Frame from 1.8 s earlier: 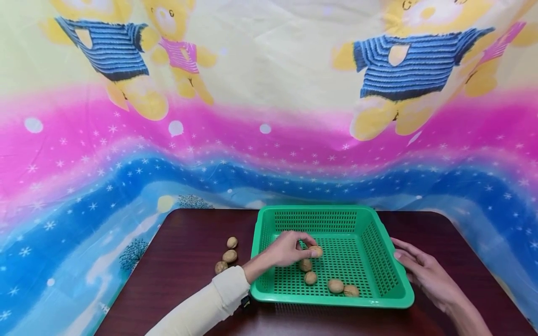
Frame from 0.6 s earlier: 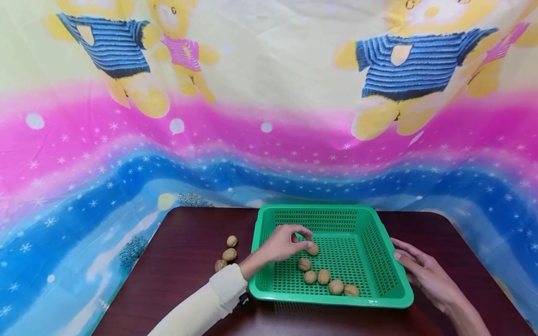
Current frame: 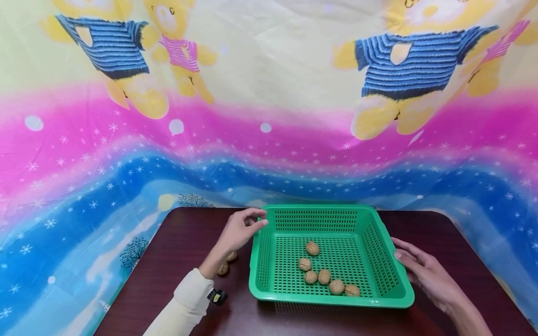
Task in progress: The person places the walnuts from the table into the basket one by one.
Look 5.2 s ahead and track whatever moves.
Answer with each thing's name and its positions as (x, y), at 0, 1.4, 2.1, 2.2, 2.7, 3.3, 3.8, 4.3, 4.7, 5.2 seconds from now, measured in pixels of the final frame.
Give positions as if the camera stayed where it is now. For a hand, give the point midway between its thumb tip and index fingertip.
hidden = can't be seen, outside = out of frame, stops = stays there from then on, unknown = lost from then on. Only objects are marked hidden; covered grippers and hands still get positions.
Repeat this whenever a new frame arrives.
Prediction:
dark brown walnut: (223, 268) (221, 267) (225, 247) (229, 242) (258, 229) (289, 232) (295, 244) (294, 254) (275, 246) (275, 246)
left hand: (270, 219) (225, 267) (229, 246) (233, 242) (262, 229) (295, 233) (302, 248) (302, 246) (294, 233) (255, 222)

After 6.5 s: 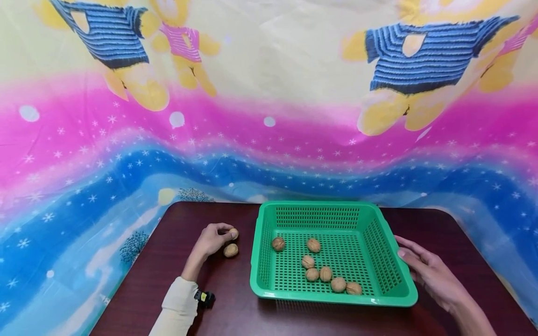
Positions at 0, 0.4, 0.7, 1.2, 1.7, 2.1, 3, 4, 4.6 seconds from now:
small pale walnut: (233, 233) (237, 224) (243, 222) (260, 226) (281, 231) (290, 225) (301, 228) (289, 260) (289, 260)
left hand: (237, 232) (242, 222) (247, 220) (266, 224) (286, 229) (296, 225) (308, 227) (263, 205) (234, 228)

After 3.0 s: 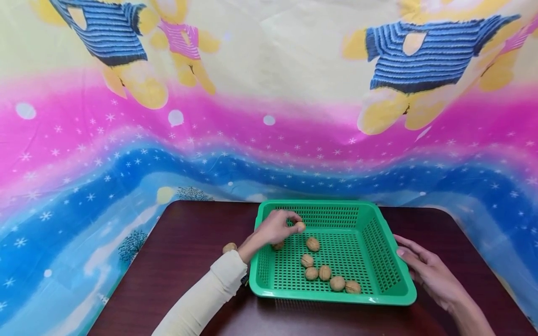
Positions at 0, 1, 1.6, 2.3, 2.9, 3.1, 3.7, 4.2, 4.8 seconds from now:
small pale walnut: (300, 227) (288, 259) stops
oval tan walnut: (230, 248) (230, 248) (230, 248) (231, 249) (232, 247) (232, 245) (230, 231) (234, 225) (262, 214)
left hand: (307, 226) (262, 204) (233, 227) (234, 246) (234, 247) (235, 245) (233, 231) (237, 224) (264, 212)

